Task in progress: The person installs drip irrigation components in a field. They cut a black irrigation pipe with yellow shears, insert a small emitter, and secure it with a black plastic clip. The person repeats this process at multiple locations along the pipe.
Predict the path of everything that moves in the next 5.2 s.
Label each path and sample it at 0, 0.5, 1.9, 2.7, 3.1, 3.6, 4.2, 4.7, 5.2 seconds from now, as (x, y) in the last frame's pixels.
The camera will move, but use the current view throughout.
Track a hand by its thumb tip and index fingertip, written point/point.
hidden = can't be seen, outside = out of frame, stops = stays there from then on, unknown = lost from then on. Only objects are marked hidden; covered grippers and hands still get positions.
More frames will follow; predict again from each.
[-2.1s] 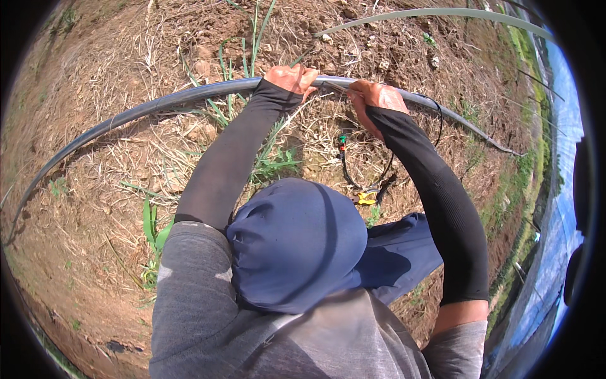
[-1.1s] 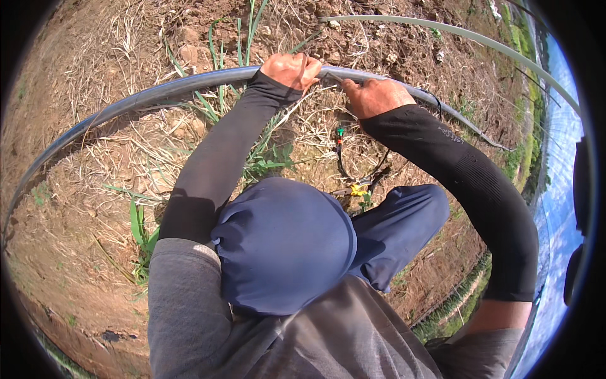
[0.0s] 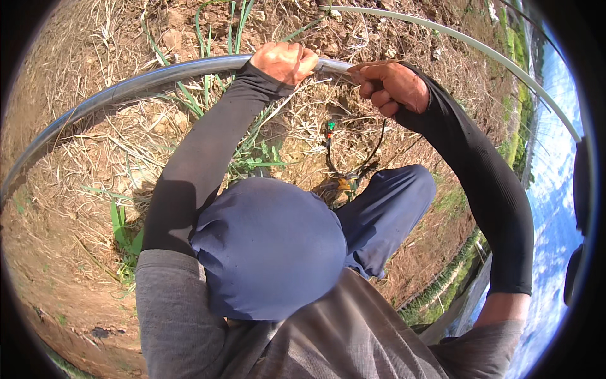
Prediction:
long black irrigation pipe: (322, 65) (322, 63) (319, 60) (303, 55) (414, 136) (485, 267) stops
thin metal punch tool: (340, 71) (334, 69) (331, 70) (398, 116) (365, 199) hidden hidden hidden hidden
green and red sprinkler with thin black tube: (329, 129) (329, 129) (329, 129) (329, 129) (329, 129) (329, 129) (312, 112) (321, 123) (315, 121)
left hand: (305, 63)/(302, 55) (304, 56)/(302, 56) (307, 68)/(302, 56) (296, 64)/(298, 50) (279, 57)/(283, 39) (242, 124)/(228, 91) (346, 126)/(334, 97) (423, 214)/(420, 176) (409, 209)/(409, 183)
right hand: (361, 71)/(343, 70) (352, 79)/(339, 71) (345, 84)/(340, 77) (408, 141)/(404, 123) (365, 202)/(366, 198) (387, 148)/(390, 142) (383, 140)/(387, 135) (385, 144)/(383, 143) (383, 144)/(383, 142)

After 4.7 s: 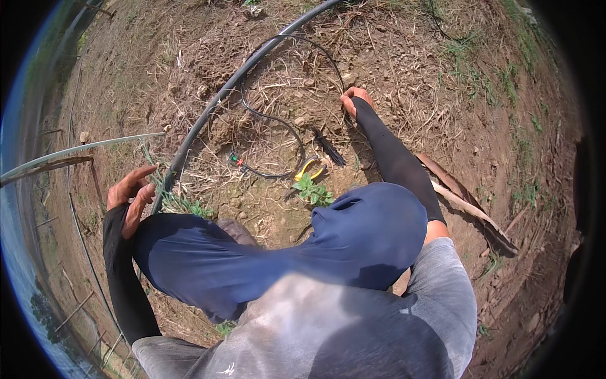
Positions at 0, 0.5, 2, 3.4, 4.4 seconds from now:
yellow-handled pliers: (306, 174) (306, 174) (241, 141) (151, 159) (193, 154)
green and red sprinkler with thin black tube: (237, 161) (233, 165) (189, 189) (165, 209) (220, 173)
left hand: (152, 187)/(152, 171) (203, 174)/(200, 157) (155, 74)/(177, 61) (120, 99)/(142, 85) (194, 156)/(193, 150)
right hand: (341, 97)/(345, 97) (340, 99)/(345, 97) (292, 163)/(260, 124) (191, 175)/(188, 127) (219, 156)/(217, 142)

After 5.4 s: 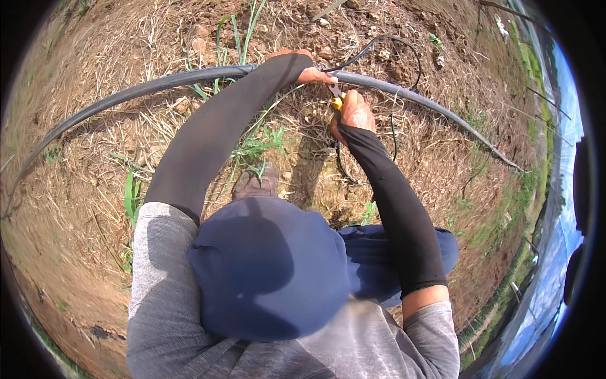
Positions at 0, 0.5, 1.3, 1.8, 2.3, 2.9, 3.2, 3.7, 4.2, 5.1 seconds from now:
long black irrigation pipe: (320, 75) (319, 74) (313, 74) (326, 70) (308, 70) stops
yellow-handled pliers: (337, 100) (333, 100) (329, 100) (314, 142) (323, 149) stops
green and red sprinkler with thin black tube: (337, 145) (336, 146) (338, 156) (330, 126) (333, 120) (415, 93) hidden hidden hidden hidden
left hand: (331, 89)/(310, 81) (330, 84)/(303, 76) (326, 89)/(304, 78) (329, 87)/(343, 69) outside/(457, 377) unknown
right hand: (341, 111)/(348, 100) (337, 113)/(344, 100) (332, 107)/(340, 100) (315, 157)/(325, 137) (331, 134)/(339, 125) (400, 117)/(400, 103) unknown

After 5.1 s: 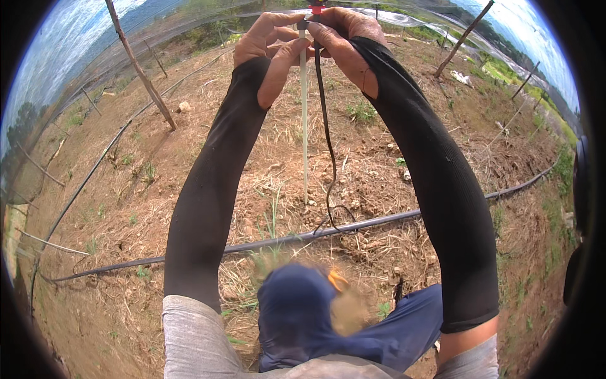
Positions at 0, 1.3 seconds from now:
green and red sprinkler with thin black tube: (316, 9) (330, 173)
left hand: (312, 42)/(301, 11) (354, 233)/(350, 229)
right hand: (311, 27)/(308, 26) (400, 292)/(404, 290)

